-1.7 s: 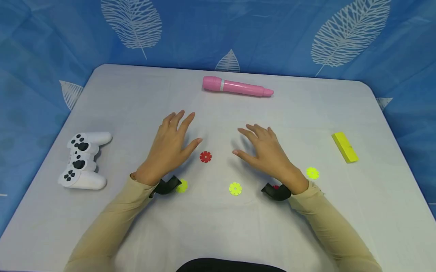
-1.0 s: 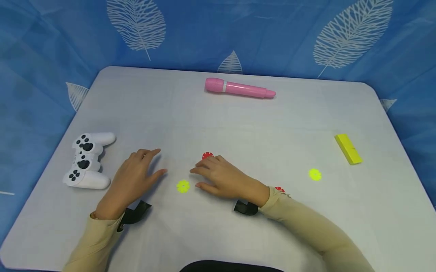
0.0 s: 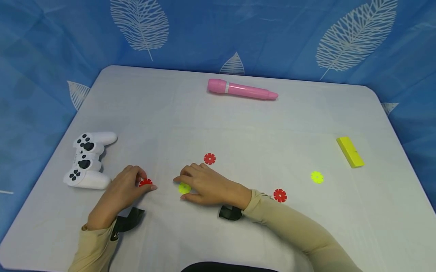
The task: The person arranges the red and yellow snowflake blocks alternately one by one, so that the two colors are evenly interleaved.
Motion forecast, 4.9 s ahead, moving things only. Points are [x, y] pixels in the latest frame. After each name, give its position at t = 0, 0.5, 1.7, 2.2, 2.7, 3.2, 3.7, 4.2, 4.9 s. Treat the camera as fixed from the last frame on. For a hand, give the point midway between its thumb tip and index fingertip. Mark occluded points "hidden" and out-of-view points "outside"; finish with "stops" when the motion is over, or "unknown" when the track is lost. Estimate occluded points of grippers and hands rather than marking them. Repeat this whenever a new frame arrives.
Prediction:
red snowflake block: [145, 184] [144, 190] [142, 194] [142, 194] [151, 167] [179, 125] [187, 114] [187, 118] [188, 118]
left hand: [151, 185] [151, 185] [147, 193] [148, 195] [161, 170] [184, 124] [192, 114] [191, 117] [190, 119]

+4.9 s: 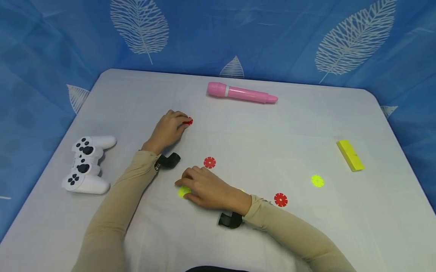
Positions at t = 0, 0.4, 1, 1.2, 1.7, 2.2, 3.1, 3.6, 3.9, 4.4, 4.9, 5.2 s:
yellow snowflake block: [184, 192] [184, 192] [183, 194] [183, 194] [185, 194] [199, 162] [203, 122] [198, 119] stops
right hand: [180, 191] [182, 193] [182, 196] [181, 198] [183, 198] [199, 164] [205, 121] [199, 117] [198, 118] [198, 119] [199, 124] [197, 132]

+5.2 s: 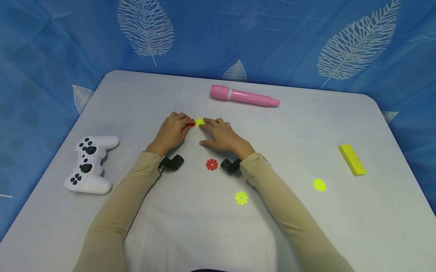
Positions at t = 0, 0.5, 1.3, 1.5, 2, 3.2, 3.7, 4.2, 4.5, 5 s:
left hand: [193, 125] [192, 124] [195, 125] [198, 126] [203, 129] [204, 126] stops
right hand: [200, 134] [200, 136] [201, 134] [203, 132] [210, 136] [211, 169] stops

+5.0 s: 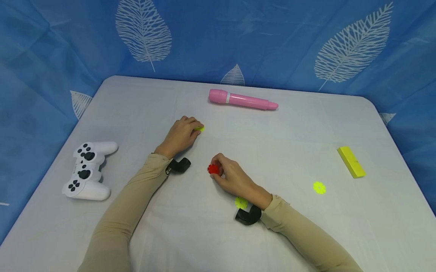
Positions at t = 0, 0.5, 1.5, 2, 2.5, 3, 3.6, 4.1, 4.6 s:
red snowflake block: [214, 169] [214, 170] [217, 167] [227, 154] [230, 136] [216, 126] [210, 125] stops
right hand: [212, 170] [209, 172] [214, 170] [225, 155] [231, 135] [217, 124] [210, 122] stops

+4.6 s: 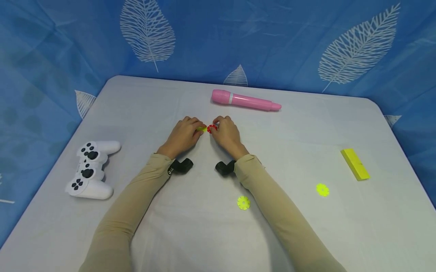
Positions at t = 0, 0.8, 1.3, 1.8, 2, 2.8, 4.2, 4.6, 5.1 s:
left hand: [205, 129] [208, 129] [216, 129] stops
right hand: [214, 125] [217, 129] [225, 145] [236, 166] [238, 178] [246, 203] [246, 207] [242, 202] [242, 195]

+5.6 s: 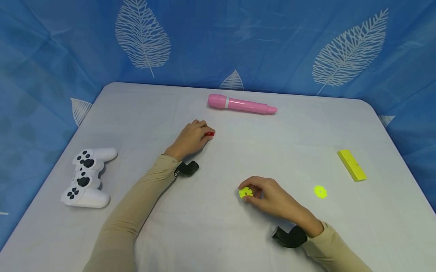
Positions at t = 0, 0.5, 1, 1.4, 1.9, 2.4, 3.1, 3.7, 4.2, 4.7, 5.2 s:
yellow snowflake block: [245, 193] [248, 178] [233, 149] [221, 134] stops
left hand: [214, 134] [215, 134] [215, 134] [214, 134] [214, 134] [214, 134] [214, 135] [217, 134] [225, 134] stops
right hand: [243, 195] [249, 179] [234, 148] [222, 133] [220, 130] [220, 131] [221, 132] [236, 147] [267, 177] [284, 200] [284, 209]

